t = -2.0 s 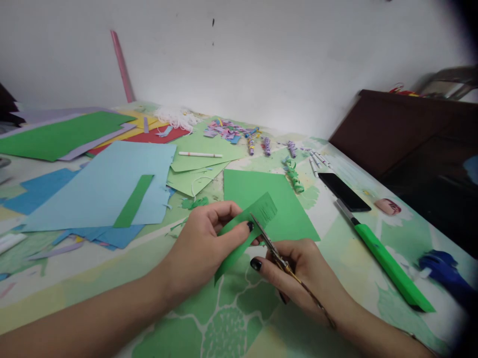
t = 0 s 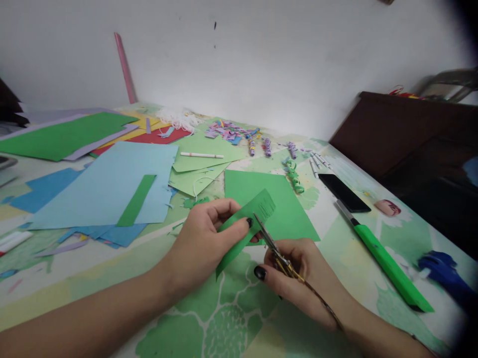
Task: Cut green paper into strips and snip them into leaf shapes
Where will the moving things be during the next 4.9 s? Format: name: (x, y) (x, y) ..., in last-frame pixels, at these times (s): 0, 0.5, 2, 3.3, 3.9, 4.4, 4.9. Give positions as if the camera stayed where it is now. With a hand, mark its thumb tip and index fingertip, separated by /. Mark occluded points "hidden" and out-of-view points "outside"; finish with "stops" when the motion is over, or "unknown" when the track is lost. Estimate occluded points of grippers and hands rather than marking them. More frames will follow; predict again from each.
right hand: (256, 275)/(276, 284) (254, 270)/(275, 283) (256, 261)/(280, 281) (254, 268)/(272, 284) (252, 264)/(278, 284) (252, 268)/(274, 283) (256, 270)/(271, 285)

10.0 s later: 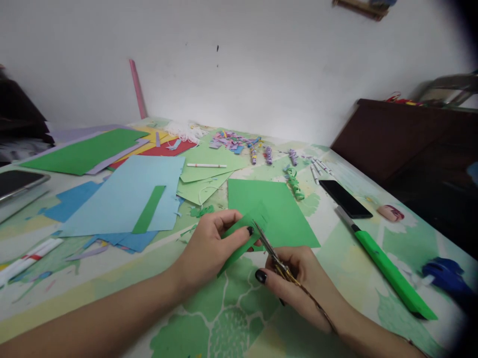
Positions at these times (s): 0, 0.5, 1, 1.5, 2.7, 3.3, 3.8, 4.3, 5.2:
right hand: (258, 277)/(278, 287) (255, 277)/(276, 289) (257, 280)/(278, 291) (255, 275)/(277, 290) (255, 272)/(283, 289) (257, 278)/(277, 289) (255, 273)/(275, 291) (253, 276)/(281, 290) (264, 269)/(290, 290)

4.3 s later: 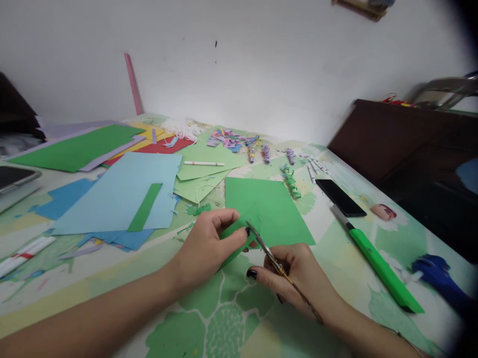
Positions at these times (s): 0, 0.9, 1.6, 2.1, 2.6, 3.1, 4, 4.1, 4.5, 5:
left hand: (249, 231)/(254, 235) (257, 227)/(252, 238) (255, 228)/(249, 236) (251, 228)/(247, 235) (249, 229)/(246, 236) (248, 228)/(244, 236) (250, 228)/(247, 237) (250, 228)/(248, 238) (250, 228)/(246, 236) (250, 226)/(244, 234)
right hand: (250, 273)/(276, 287) (260, 267)/(286, 287) (261, 270)/(275, 286) (256, 268)/(274, 285) stops

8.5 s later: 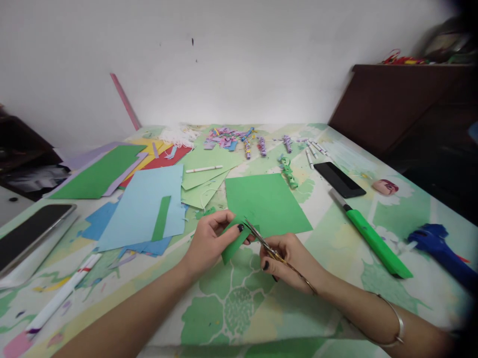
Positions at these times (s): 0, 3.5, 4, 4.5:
green fringed paper strip: (238, 235) (258, 231) (265, 230) (267, 231)
gold-handled scissors: (272, 252) (304, 216) (313, 213) (315, 213)
right hand: (257, 264)/(267, 268) (282, 222)/(286, 217) (290, 220)/(294, 213) (293, 219)/(297, 214)

